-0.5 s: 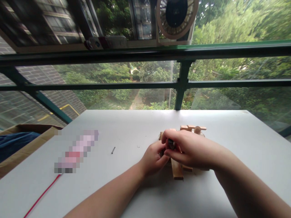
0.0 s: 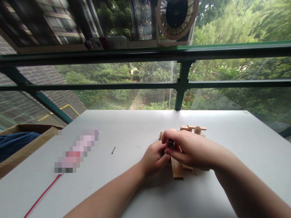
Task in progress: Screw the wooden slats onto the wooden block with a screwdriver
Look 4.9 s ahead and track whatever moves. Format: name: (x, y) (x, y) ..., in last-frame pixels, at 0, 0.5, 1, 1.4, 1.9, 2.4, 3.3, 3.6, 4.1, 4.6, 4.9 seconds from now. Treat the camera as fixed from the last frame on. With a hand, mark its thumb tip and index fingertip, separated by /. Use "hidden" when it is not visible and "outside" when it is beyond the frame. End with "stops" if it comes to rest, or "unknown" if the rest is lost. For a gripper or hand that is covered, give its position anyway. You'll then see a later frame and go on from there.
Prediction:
right hand: (170, 151)/(168, 148) (171, 150)/(169, 148) (172, 149)/(168, 149) (172, 146)/(171, 146) (171, 146)/(170, 146) (170, 146)/(171, 147) (170, 148)/(175, 146) (171, 149)/(174, 147) (169, 150)/(172, 148) (170, 149)/(169, 144) (170, 146)/(166, 141)

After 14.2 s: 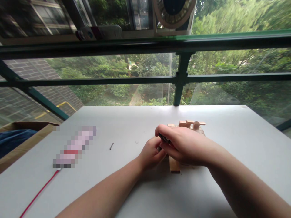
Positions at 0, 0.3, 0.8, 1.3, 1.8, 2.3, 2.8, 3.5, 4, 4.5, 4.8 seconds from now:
small black and red screwdriver: (165, 139) (164, 138) (165, 139) (164, 139) (166, 134) (170, 135) (170, 134) (169, 141) stops
right hand: (165, 145)/(163, 142) (165, 144)/(163, 141) (165, 145)/(162, 141) (168, 145)/(163, 143) (169, 140)/(171, 139) (169, 139)/(175, 139) (167, 138)/(171, 137) (170, 147)/(167, 146) (169, 148)/(167, 146) (168, 147)/(166, 145) (168, 147)/(165, 144)

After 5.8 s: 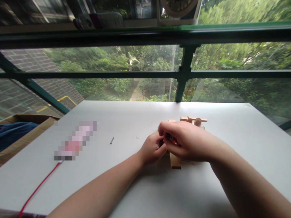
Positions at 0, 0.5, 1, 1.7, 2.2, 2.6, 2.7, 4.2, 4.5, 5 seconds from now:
right hand: (170, 142)/(166, 139) (169, 142)/(166, 139) (168, 142)/(165, 139) (172, 142)/(167, 140) (167, 135)/(166, 136) (168, 136)/(160, 137) (168, 138)/(163, 142) (169, 138)/(164, 134) stops

